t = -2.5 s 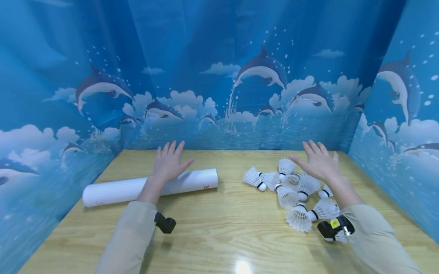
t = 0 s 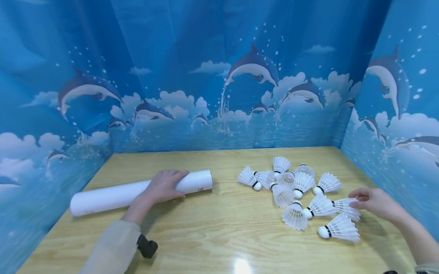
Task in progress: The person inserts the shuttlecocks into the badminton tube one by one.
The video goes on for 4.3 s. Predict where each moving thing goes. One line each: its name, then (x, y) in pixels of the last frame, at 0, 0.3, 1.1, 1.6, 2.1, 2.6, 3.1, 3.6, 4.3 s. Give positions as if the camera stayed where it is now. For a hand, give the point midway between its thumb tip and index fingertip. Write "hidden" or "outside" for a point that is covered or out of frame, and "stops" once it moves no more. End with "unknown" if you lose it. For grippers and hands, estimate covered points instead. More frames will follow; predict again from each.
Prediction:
white badminton tube: (142, 193) (141, 192) (149, 191) (155, 190) (158, 190) (163, 189) (165, 190) stops
white shuttlecock: (346, 209) (350, 205) (316, 171) (282, 165) (251, 166) (235, 172) (236, 173) (235, 171) hidden
left hand: (187, 184) (187, 183) (192, 180) (198, 180) (200, 179) (205, 179) stops
right hand: (349, 199) (354, 196) (323, 166) (289, 158) (257, 160) (238, 166) (239, 169) (238, 170) (235, 174)

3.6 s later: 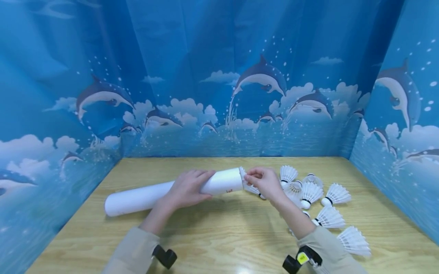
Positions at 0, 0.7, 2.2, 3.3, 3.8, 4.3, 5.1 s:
white shuttlecock: (353, 241) (353, 241) (353, 241) (350, 243) (353, 236) (357, 229) (326, 200)
right hand: (245, 177) (242, 180) (289, 185) (359, 233) unknown

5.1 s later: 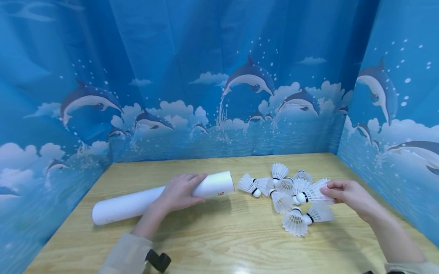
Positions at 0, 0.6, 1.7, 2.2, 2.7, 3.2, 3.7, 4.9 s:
white shuttlecock: (315, 193) (293, 188) (252, 181) (242, 181) (239, 182) (238, 183) (238, 184) hidden
right hand: (321, 192) (298, 185) (260, 176) (248, 176) (239, 179) (235, 180) stops

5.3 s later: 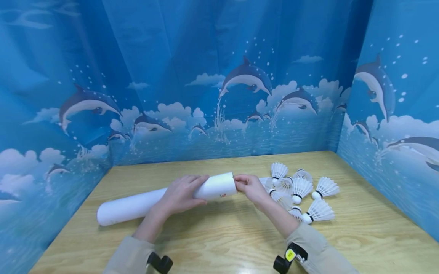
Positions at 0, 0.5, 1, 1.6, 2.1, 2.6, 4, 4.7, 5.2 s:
white shuttlecock: (318, 212) (318, 212) (318, 212) (318, 212) (319, 210) (318, 209) (259, 177) (240, 180) (239, 179)
right hand: (232, 182) (247, 179) (275, 179) (316, 192) (327, 206) (329, 210) (272, 180) (251, 183) (246, 184)

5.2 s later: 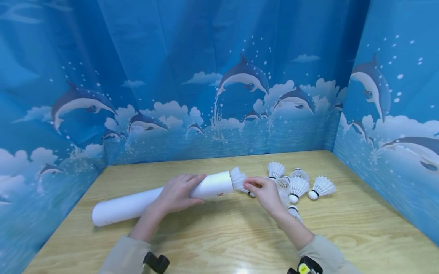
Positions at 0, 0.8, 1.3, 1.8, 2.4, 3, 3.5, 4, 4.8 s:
right hand: (243, 183) (238, 185) (233, 185) (232, 186) (231, 187) (240, 186) (270, 183) (292, 187) (295, 212)

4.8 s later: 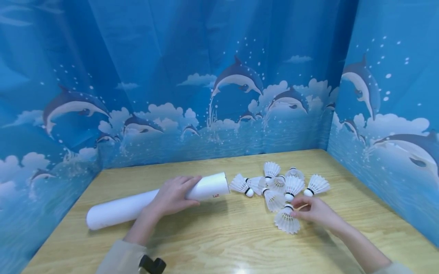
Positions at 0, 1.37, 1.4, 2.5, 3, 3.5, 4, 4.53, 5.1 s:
white shuttlecock: (287, 218) (295, 211) (296, 211) (278, 194) (258, 186) (241, 187) (237, 187) stops
right hand: (290, 211) (305, 211) (306, 210) (291, 191) (270, 183) (251, 184) (243, 186) (239, 185) (236, 186)

